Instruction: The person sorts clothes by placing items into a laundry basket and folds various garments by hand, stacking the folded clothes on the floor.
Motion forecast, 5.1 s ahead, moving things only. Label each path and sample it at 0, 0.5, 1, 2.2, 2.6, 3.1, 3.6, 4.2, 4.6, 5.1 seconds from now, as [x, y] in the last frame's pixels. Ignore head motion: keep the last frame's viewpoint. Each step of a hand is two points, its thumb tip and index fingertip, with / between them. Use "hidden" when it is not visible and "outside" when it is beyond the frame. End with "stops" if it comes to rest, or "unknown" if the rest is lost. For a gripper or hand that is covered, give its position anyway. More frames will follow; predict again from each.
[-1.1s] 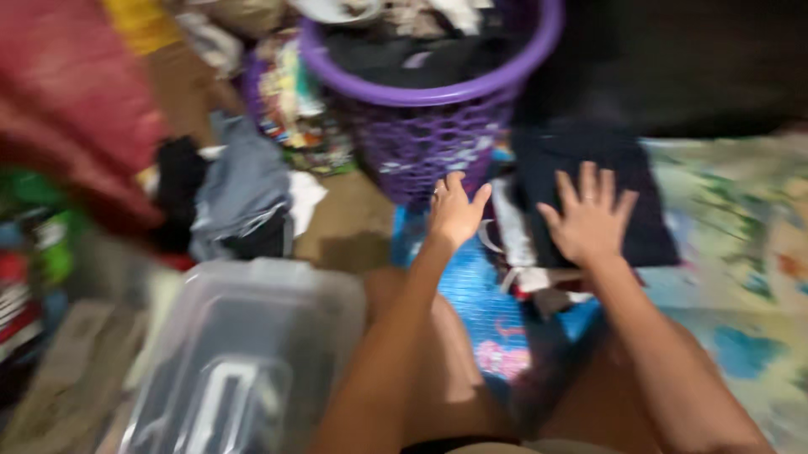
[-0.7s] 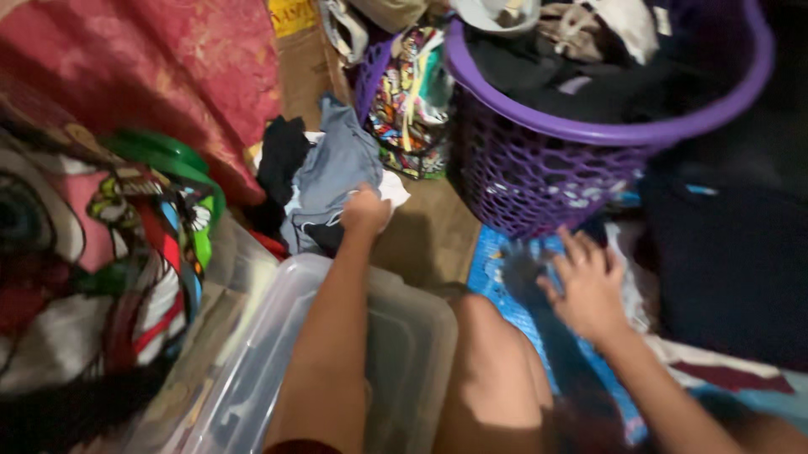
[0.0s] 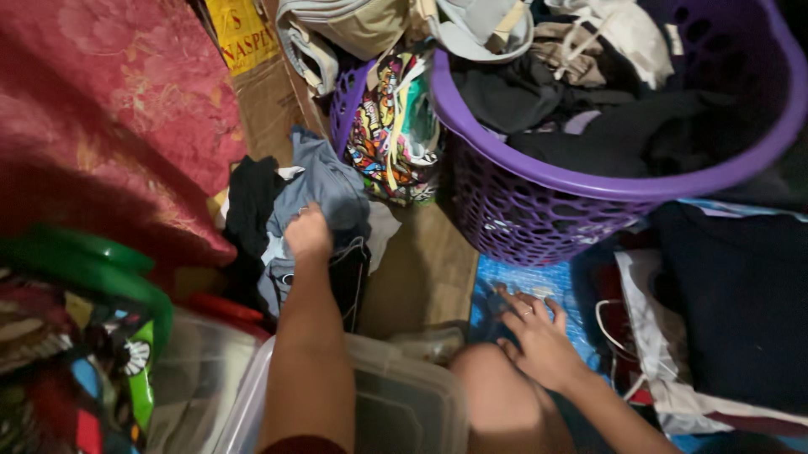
light blue denim jeans: [318, 195] [391, 240] outside outside outside outside outside outside hidden outside
left hand: [316, 219]/[312, 211] [384, 226]/[336, 208] [620, 408]/[630, 371] [772, 326]/outside outside [652, 372]/[685, 380] [658, 244]/[710, 245] [684, 430]/[629, 389] [671, 374]/[628, 358] [599, 277]/[591, 286]
right hand: [503, 346]/[499, 317] [505, 344]/[517, 299] outside outside outside outside outside outside outside outside

